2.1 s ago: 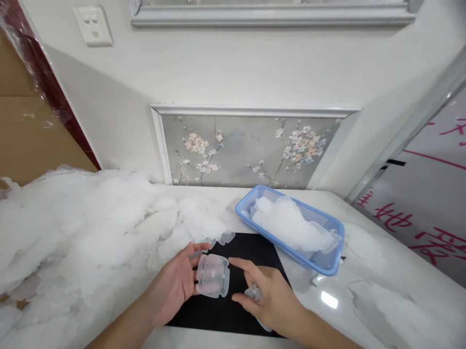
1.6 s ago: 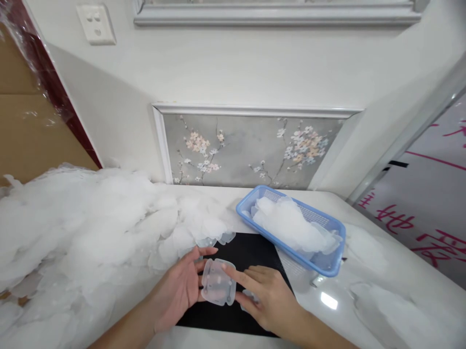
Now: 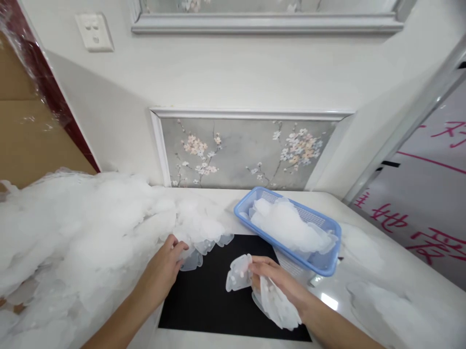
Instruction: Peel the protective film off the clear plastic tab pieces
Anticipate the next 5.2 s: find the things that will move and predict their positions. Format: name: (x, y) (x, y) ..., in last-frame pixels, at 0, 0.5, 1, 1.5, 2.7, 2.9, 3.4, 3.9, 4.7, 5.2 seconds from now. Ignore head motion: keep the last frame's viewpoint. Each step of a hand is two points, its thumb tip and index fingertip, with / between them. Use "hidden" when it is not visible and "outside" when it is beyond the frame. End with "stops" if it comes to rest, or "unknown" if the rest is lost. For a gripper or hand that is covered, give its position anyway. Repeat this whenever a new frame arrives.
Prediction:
bunch of clear plastic tabs: (277, 303) (276, 301) (275, 300) (276, 209) hidden hidden hidden hidden hidden hidden
clear plastic tab: hidden hidden hidden hidden (193, 260) (199, 262) (204, 263) (207, 267) (208, 263) (206, 261)
clear plastic tab: hidden hidden hidden hidden (220, 278) (234, 268) (235, 265) (243, 265) (240, 260) (237, 259)
left hand: (180, 258)/(188, 255) (182, 259)/(187, 257) (176, 256)/(186, 238) (181, 248)/(190, 240) (197, 255)/(199, 252) (195, 250)/(204, 251) (195, 245)/(209, 246) (197, 248)/(210, 246) (208, 263)/(212, 257) (197, 245)/(208, 250)

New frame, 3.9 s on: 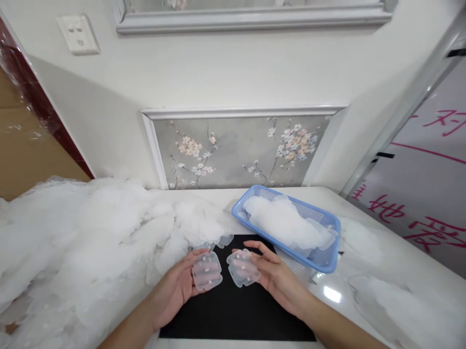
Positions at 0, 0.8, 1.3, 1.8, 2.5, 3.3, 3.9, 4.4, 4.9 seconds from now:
clear plastic tab: (207, 271) (208, 267) (206, 265) (211, 270) (237, 273) hidden hidden hidden hidden
clear plastic tab: (243, 268) (240, 263) (237, 262) (241, 263) (252, 264) hidden hidden hidden hidden
clear plastic tab: hidden hidden hidden hidden hidden (193, 267) (207, 280) stops
clear plastic tab: hidden hidden hidden hidden hidden (222, 271) (242, 275) stops
left hand: (196, 253)/(209, 249) (208, 268)/(212, 261) (195, 250)/(207, 254) (197, 250)/(214, 256) (207, 265)/(214, 260) (187, 267)/(184, 270) (202, 270)/(206, 255) (192, 293)/(205, 249) (199, 298)/(207, 248)
right hand: (251, 253)/(248, 246) (245, 260)/(240, 263) (252, 252)/(243, 250) (249, 257)/(242, 253) (245, 267)/(247, 259) (243, 272)/(229, 281) (250, 263)/(251, 266) (259, 270)/(248, 261) (258, 275)/(245, 264)

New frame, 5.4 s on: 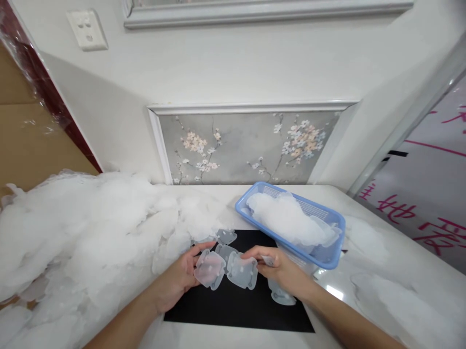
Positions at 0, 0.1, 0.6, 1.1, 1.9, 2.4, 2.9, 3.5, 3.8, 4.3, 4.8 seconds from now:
clear plastic tab: (210, 269) (210, 268) (209, 269) (207, 268) (210, 267) (224, 297) (204, 259) (214, 269) (214, 269) (242, 274) hidden
clear plastic tab: (242, 270) (243, 270) (243, 271) (242, 273) (242, 273) (259, 298) (244, 271) (242, 262) (255, 277) hidden hidden
bunch of clear plastic tabs: (281, 290) (281, 290) (281, 290) (279, 289) (279, 289) (295, 306) (278, 289) (276, 285) (273, 286) (266, 290) (257, 279)
left hand: (204, 287)/(214, 245) (205, 286)/(214, 244) (209, 282)/(214, 248) (213, 269)/(210, 248) (209, 272)/(211, 256) (216, 297)/(227, 296) (206, 253)/(212, 252) (198, 242)/(217, 247) (197, 242)/(216, 248) (211, 256)/(220, 255) (201, 249)/(206, 252)
right hand: (254, 267)/(242, 261) (254, 267)/(243, 262) (253, 269)/(245, 263) (249, 269)/(247, 265) (251, 268)/(249, 265) (266, 299)/(277, 297) (249, 258)/(249, 259) (251, 251)/(242, 248) (250, 252)/(250, 260) (249, 270)/(254, 279) (240, 261)/(238, 269)

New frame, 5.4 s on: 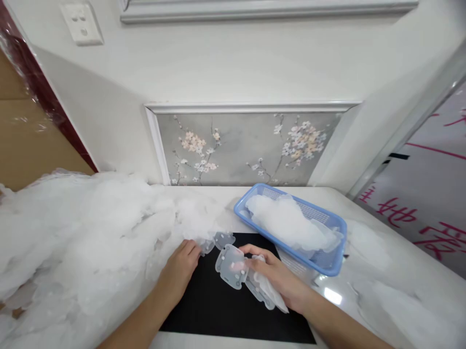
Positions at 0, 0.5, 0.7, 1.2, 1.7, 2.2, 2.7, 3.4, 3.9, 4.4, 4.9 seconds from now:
clear plastic tab: (232, 266) (233, 265) (232, 266) (259, 286) hidden hidden hidden hidden hidden hidden hidden
bunch of clear plastic tabs: (266, 286) (268, 285) (267, 286) (270, 288) (258, 289) (271, 292) (269, 287) (253, 302) (269, 294) (280, 298) (272, 293)
clear plastic tab: (205, 246) (203, 259) (210, 268) (215, 271) (222, 277) (238, 264) hidden hidden hidden hidden hidden
clear plastic tab: hidden hidden hidden hidden hidden (200, 244) (214, 271) (221, 279) (235, 276) (235, 276) (237, 273)
clear plastic tab: hidden hidden hidden hidden hidden hidden hidden hidden (202, 246) (202, 253) (207, 264)
left hand: (196, 254)/(203, 260) (197, 251)/(194, 257) (201, 251)/(207, 253) (197, 247)/(212, 252) (203, 253)/(217, 254) (195, 252)/(203, 249) (206, 256)/(213, 261) (206, 255)/(220, 260) (203, 263)/(210, 253) (201, 263)/(204, 270) (197, 251)/(194, 265)
right hand: (238, 263)/(237, 260) (241, 261)/(239, 258) (242, 261)/(242, 262) (253, 262)/(261, 275) (239, 280)/(231, 282) (246, 255)/(241, 256) (248, 255)/(255, 268) (238, 281)/(230, 284) (244, 260)/(237, 256) (254, 276)/(236, 258) (245, 262)/(242, 260)

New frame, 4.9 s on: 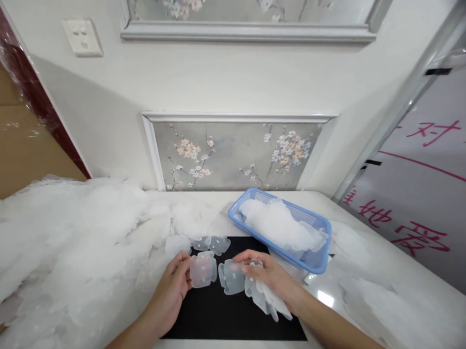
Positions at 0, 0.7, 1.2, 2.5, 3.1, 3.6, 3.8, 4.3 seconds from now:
bunch of clear plastic tabs: (267, 295) (267, 294) (267, 293) (248, 302) (269, 295) (271, 293) (266, 290) (257, 297)
clear plastic tab: (203, 269) (214, 280) (233, 266) hidden hidden hidden hidden hidden
clear plastic tab: (219, 244) (219, 244) (221, 242) (218, 278) (232, 268) (233, 268) hidden hidden
clear plastic tab: hidden hidden hidden hidden hidden (202, 249) (201, 249) (216, 269)
left hand: (194, 256)/(190, 270) (198, 259)/(205, 265) (213, 250)/(222, 244) (200, 255)/(214, 262) (193, 249)/(207, 240) (203, 273)/(212, 270) (203, 265)/(210, 268) (208, 260)/(209, 256)
right hand: (240, 265)/(237, 264) (228, 291)/(221, 287) (241, 262)/(237, 254) (235, 287)/(221, 272) (244, 261)/(237, 260) (246, 265)/(236, 258) (246, 258)/(244, 263) (245, 282)/(234, 263)

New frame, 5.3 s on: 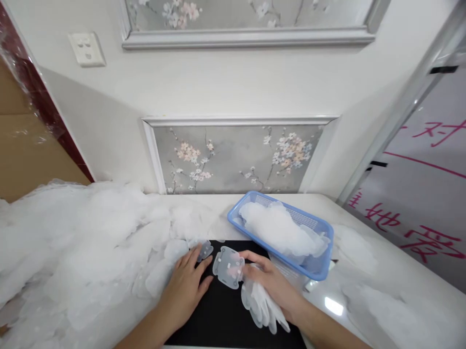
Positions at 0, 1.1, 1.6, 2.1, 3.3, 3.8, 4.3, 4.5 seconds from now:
bunch of clear plastic tabs: (264, 305) (261, 299) (259, 304) (259, 302) (267, 254) (269, 226) hidden hidden
clear plastic tab: (203, 252) (217, 269) (214, 275) (212, 270) (242, 245) hidden hidden hidden
left hand: (206, 275)/(212, 258) (210, 285)/(214, 280) (209, 286)/(215, 283) (214, 278)/(213, 284) (235, 326)/(243, 292) unknown
right hand: (237, 265)/(235, 263) (241, 261)/(252, 272) (244, 281)/(235, 265) (246, 280)/(232, 263) (248, 232)/(248, 231) (254, 214)/(256, 202) (223, 220)/(220, 215) (202, 228)/(199, 217)

